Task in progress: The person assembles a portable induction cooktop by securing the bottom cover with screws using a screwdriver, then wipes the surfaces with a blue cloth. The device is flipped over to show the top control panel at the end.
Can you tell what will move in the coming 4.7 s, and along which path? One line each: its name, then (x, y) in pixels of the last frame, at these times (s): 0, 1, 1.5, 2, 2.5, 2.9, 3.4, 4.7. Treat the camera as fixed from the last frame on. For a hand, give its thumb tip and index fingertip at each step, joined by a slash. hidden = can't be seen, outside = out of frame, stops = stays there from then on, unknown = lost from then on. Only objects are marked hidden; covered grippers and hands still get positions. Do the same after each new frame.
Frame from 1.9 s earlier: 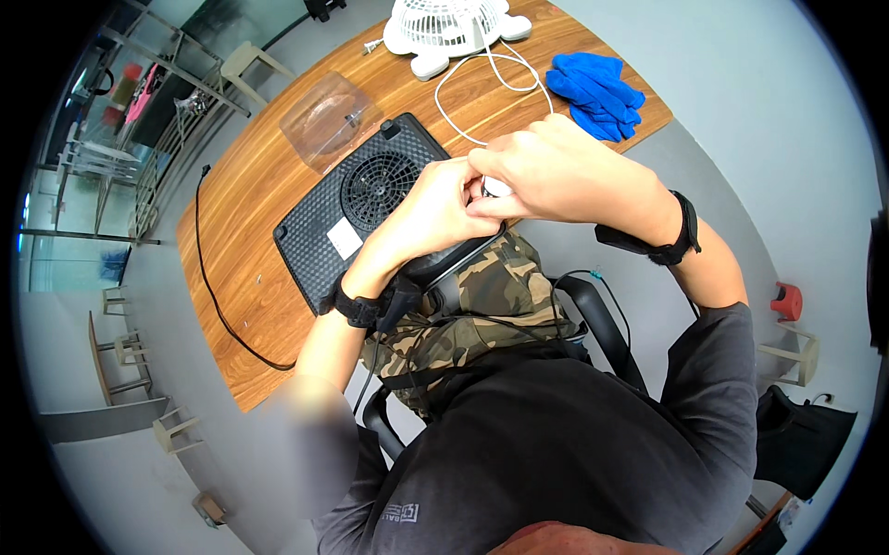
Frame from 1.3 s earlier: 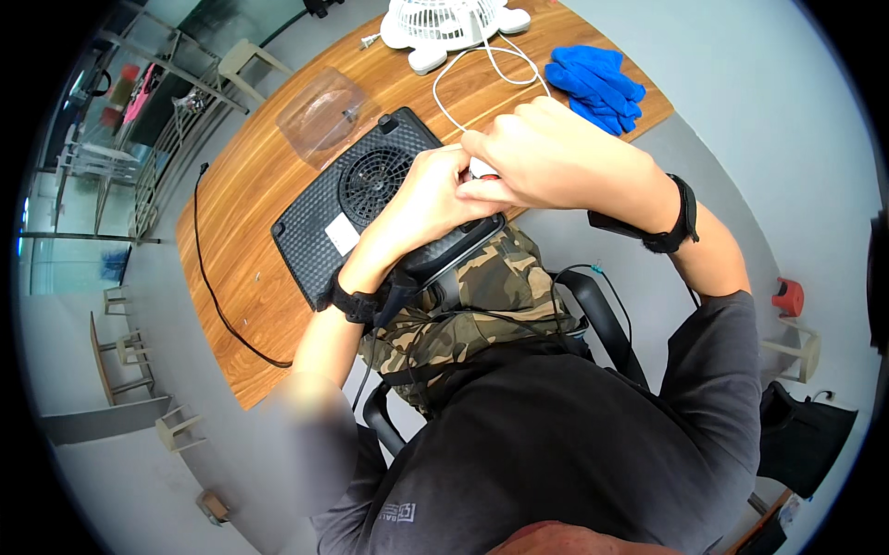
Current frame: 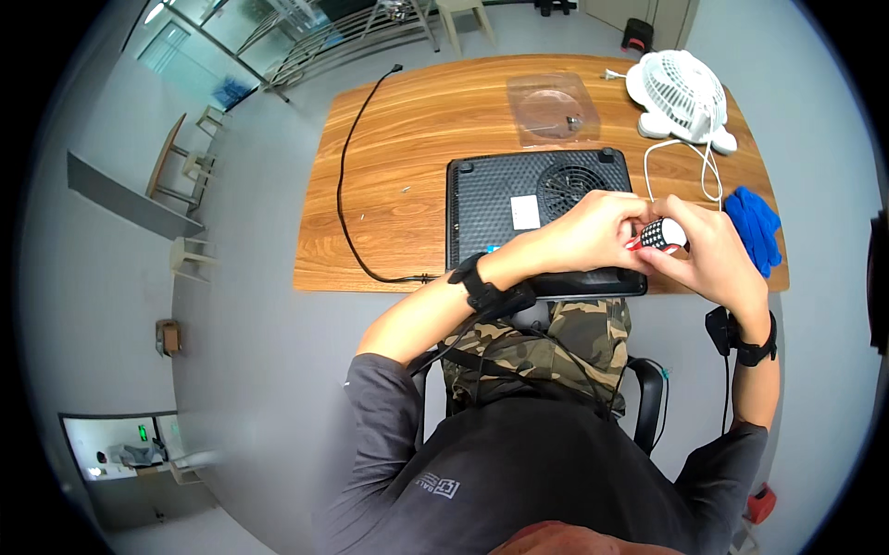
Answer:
stars-and-stripes screwdriver: (650, 239) (634, 215) (638, 189) (632, 206) (632, 207) (639, 206) (656, 125) (642, 108)
small silver screw: (361, 218) hidden hidden (564, 234) (566, 236) (581, 234) hidden hidden
left hand: (642, 263)/(653, 230) (366, 212)/(361, 213) (516, 217)/(514, 205) (560, 243)/(559, 227) (563, 246)/(560, 231) (576, 243)/(566, 231) (610, 178)/(604, 165) (620, 156)/(621, 149)
right hand: (651, 252)/(656, 220) (639, 219)/(653, 188) (647, 187)/(661, 163) (635, 205)/(652, 178) (635, 207)/(657, 185) (624, 213)/(662, 190) (637, 128)/(668, 102) (630, 106)/(647, 92)

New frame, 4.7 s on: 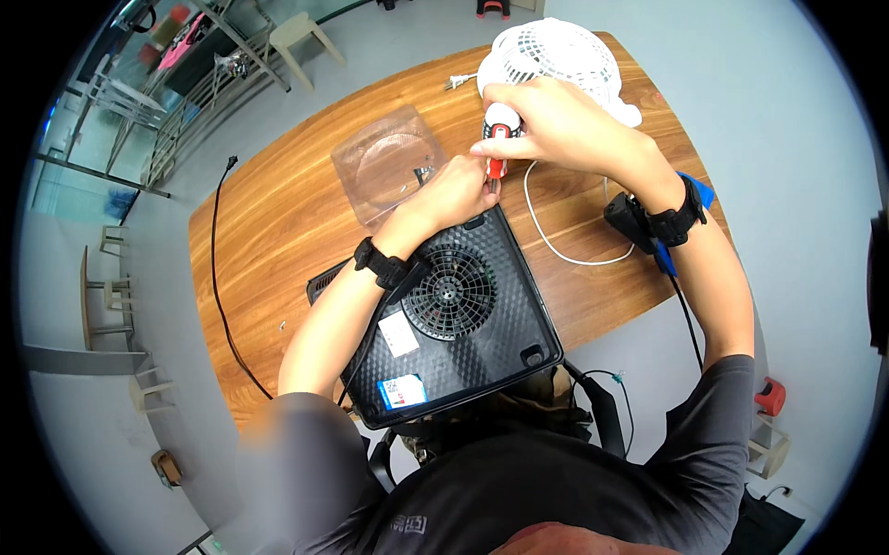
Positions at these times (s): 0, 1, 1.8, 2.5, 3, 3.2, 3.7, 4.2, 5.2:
stars-and-stripes screwdriver: (499, 143) (493, 141) (482, 150) (493, 147) (483, 143) (479, 137) (479, 138) (475, 145) (483, 139)
left hand: (493, 190)/(492, 180) (492, 198)/(486, 187) (484, 198)/(482, 183) (498, 182)/(483, 174) (492, 175)/(474, 159) (491, 170)/(482, 150) (483, 175)/(476, 162) (486, 175)/(474, 155) (497, 169)/(485, 150)
right hand: (480, 149)/(501, 113) (471, 149)/(497, 112) (453, 160)/(489, 124) (483, 152)/(499, 131) (472, 147)/(486, 121) (467, 150)/(484, 122) (473, 150)/(486, 124) (471, 152)/(490, 126) (469, 147)/(489, 118)

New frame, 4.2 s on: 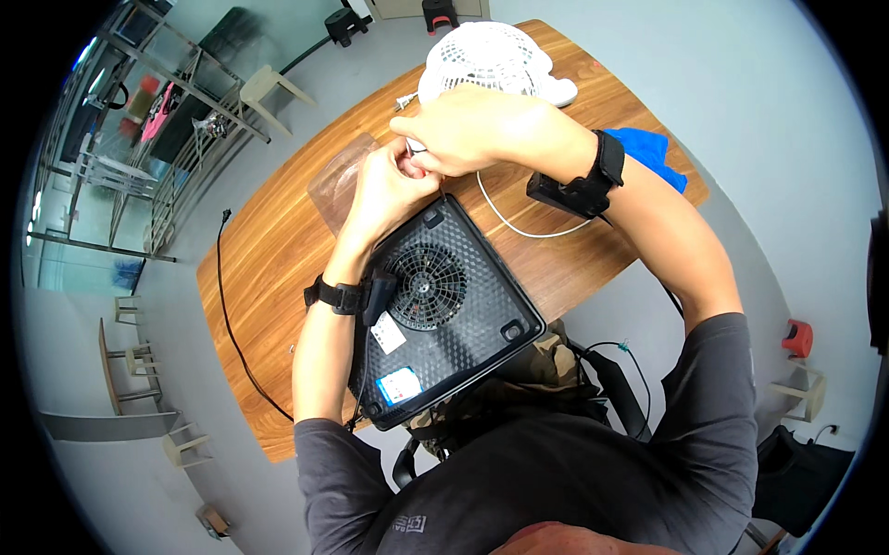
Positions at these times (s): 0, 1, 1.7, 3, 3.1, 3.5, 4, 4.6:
left hand: (436, 177)/(423, 163) (441, 169)/(429, 155) (440, 175)/(426, 159) (441, 175)/(425, 161) (445, 172)/(429, 159) (444, 170)/(430, 159) (445, 165)/(434, 158) (444, 160)/(435, 153)

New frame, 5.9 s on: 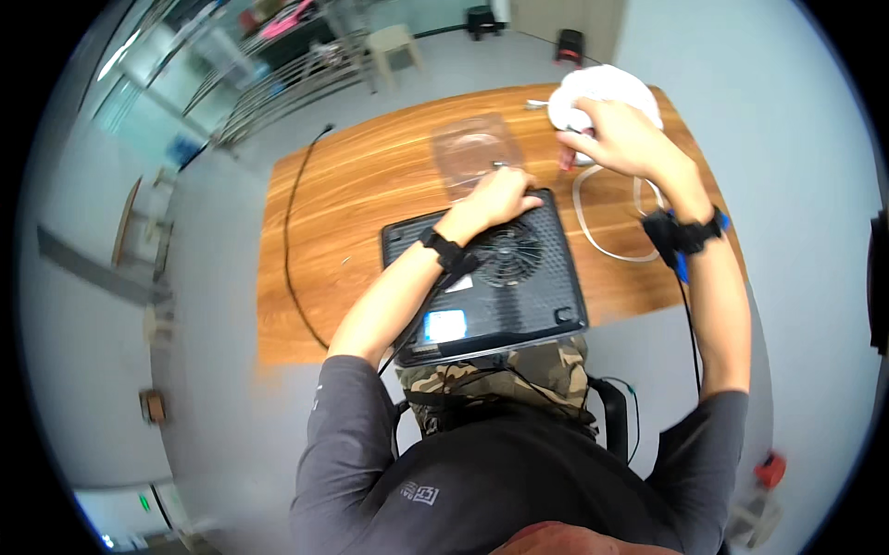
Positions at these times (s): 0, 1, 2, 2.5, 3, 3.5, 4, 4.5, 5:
stars-and-stripes screwdriver: (572, 147) (473, 204) (415, 239) (394, 252) (396, 252) (391, 250) (384, 246) (373, 210) (352, 172)
small silver screw: hidden hidden hidden hidden (413, 276) (412, 271) (400, 271) (382, 252) (386, 243)
left hand: (530, 201)/(523, 189) (354, 252)/(350, 251) (422, 300)/(416, 299) (422, 284)/(423, 280) (413, 284)/(411, 276) (415, 278)/(407, 271) (402, 275)/(402, 269) (383, 256)/(383, 245) (389, 215)/(382, 210)
right hand: (558, 131)/(572, 121) (463, 200)/(490, 172) (411, 240)/(437, 210) (392, 256)/(416, 223) (394, 259)/(408, 221) (388, 262)/(405, 223) (377, 255)/(397, 218) (362, 209)/(386, 187) (342, 174)/(364, 154)

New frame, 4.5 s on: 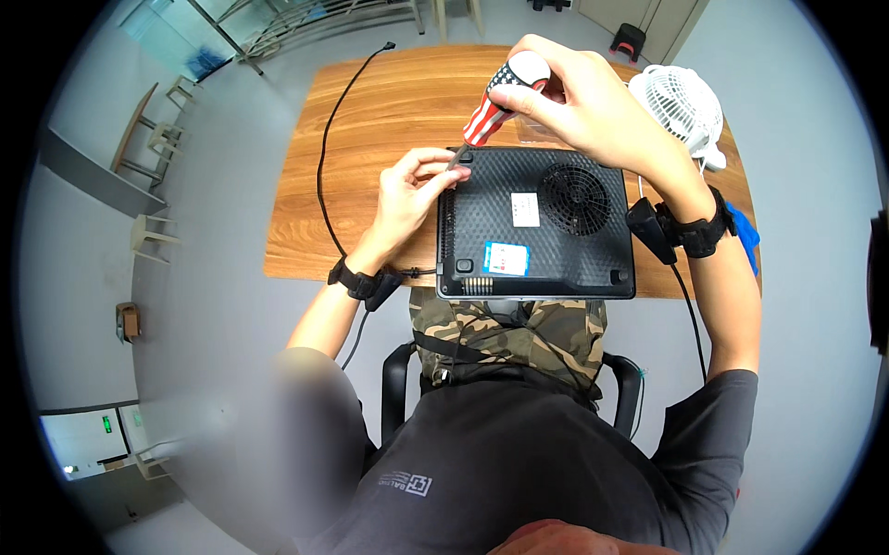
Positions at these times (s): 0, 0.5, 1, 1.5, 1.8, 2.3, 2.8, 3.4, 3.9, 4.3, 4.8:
stars-and-stripes screwdriver: (499, 104) (460, 69) (446, 74) (439, 86) (437, 90) (437, 96) (437, 102) (444, 100) (449, 98) (456, 92) (462, 95)
left hand: (451, 173)/(452, 161) (458, 135)/(450, 129) (460, 137)/(461, 131) (443, 141)/(458, 148) (441, 142)/(454, 146) (445, 146)/(458, 148) (434, 143)/(448, 140) (456, 128)/(442, 119) (453, 119)/(444, 107) (460, 117)/(449, 107) (466, 114)/(453, 103)
right hand: (494, 97)/(514, 88) (452, 65)/(476, 57) (440, 76)/(466, 64) (438, 89)/(453, 73) (435, 93)/(452, 77) (435, 103)/(451, 82) (432, 112)/(453, 91) (440, 101)/(445, 77) (440, 102)/(446, 79) (441, 97)/(466, 84) (442, 93)/(475, 84)

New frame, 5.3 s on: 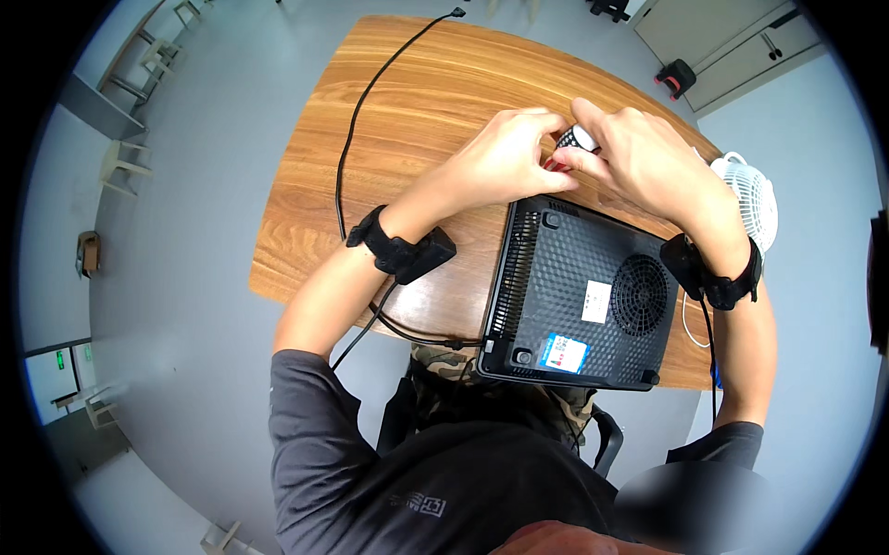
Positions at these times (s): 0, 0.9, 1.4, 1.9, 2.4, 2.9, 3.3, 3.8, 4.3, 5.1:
left hand: (570, 175)/(554, 153) (560, 173)/(551, 158) (563, 179)/(556, 156) (573, 181)/(548, 155) (572, 182)/(560, 160) (575, 182)/(549, 162) (572, 193)/(553, 173) (563, 187)/(551, 172) (565, 177)/(552, 154) (517, 177)/(515, 158)
right hand: (563, 156)/(589, 133) (564, 163)/(587, 135) (571, 162)/(590, 137) (560, 157)/(580, 133) (567, 145)/(588, 127) (568, 155)/(602, 140) (564, 154)/(595, 150) (570, 164)/(588, 145) stops

